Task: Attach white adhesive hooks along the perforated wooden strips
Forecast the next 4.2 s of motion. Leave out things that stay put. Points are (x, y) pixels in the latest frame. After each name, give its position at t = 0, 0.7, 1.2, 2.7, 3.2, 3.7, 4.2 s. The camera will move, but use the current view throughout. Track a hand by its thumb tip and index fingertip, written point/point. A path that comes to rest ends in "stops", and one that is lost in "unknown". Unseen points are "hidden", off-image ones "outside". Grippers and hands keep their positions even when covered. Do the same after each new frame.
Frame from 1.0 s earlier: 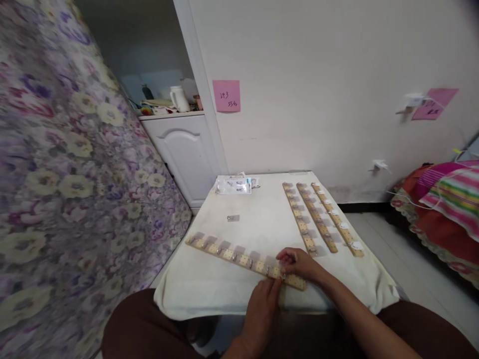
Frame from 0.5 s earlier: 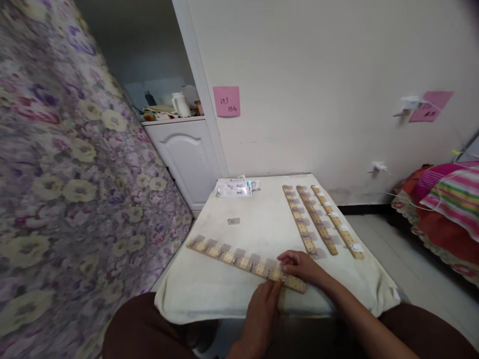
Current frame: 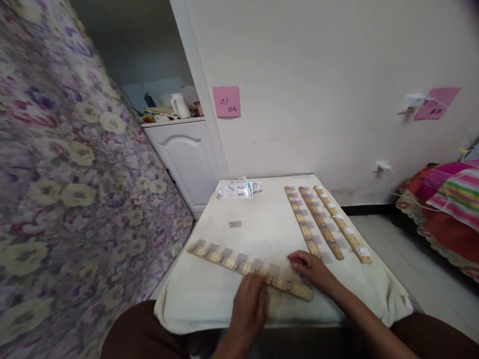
clear adhesive hook: (235, 223) (235, 222) (249, 219) (307, 289) stops
left hand: (258, 291)/(267, 277) (234, 223)/(230, 224) (246, 224)/(244, 229) (303, 311)/(309, 302) (298, 316)/(305, 297) (299, 316)/(305, 296) (294, 318)/(303, 297)
right hand: (293, 265)/(289, 261) (293, 258)/(291, 260) (293, 255)/(291, 255) (302, 274)/(306, 278) stops

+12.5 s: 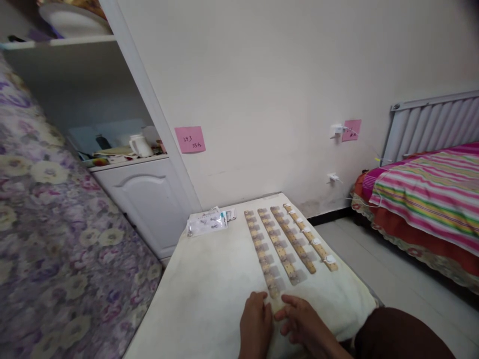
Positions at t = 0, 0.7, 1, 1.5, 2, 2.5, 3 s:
perforated wooden strip: (263, 254) (259, 252) (258, 250) (257, 249) (257, 249) (256, 248) (251, 252)
clear adhesive hook: (276, 301) (271, 295) (269, 289) (268, 286) (268, 288) hidden hidden
left hand: (265, 307)/(268, 299) (263, 303)/(270, 298) (262, 300)/(269, 295) (262, 296)/(268, 295) (263, 297)/(270, 295) (265, 281)/(270, 278) (260, 290)/(266, 293)
right hand: (283, 306)/(282, 298) (275, 296)/(276, 294) (274, 290)/(274, 291) (272, 291)/(275, 290) (269, 285)/(273, 290) (269, 284)/(272, 289) (264, 296)/(265, 294)

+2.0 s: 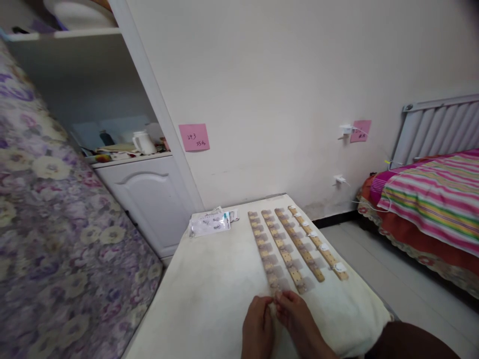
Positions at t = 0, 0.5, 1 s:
left hand: (269, 307)/(277, 304) (272, 288)/(277, 286) (266, 298)/(273, 302)
right hand: (277, 294)/(280, 299) (276, 292)/(278, 298) (271, 306)/(271, 302)

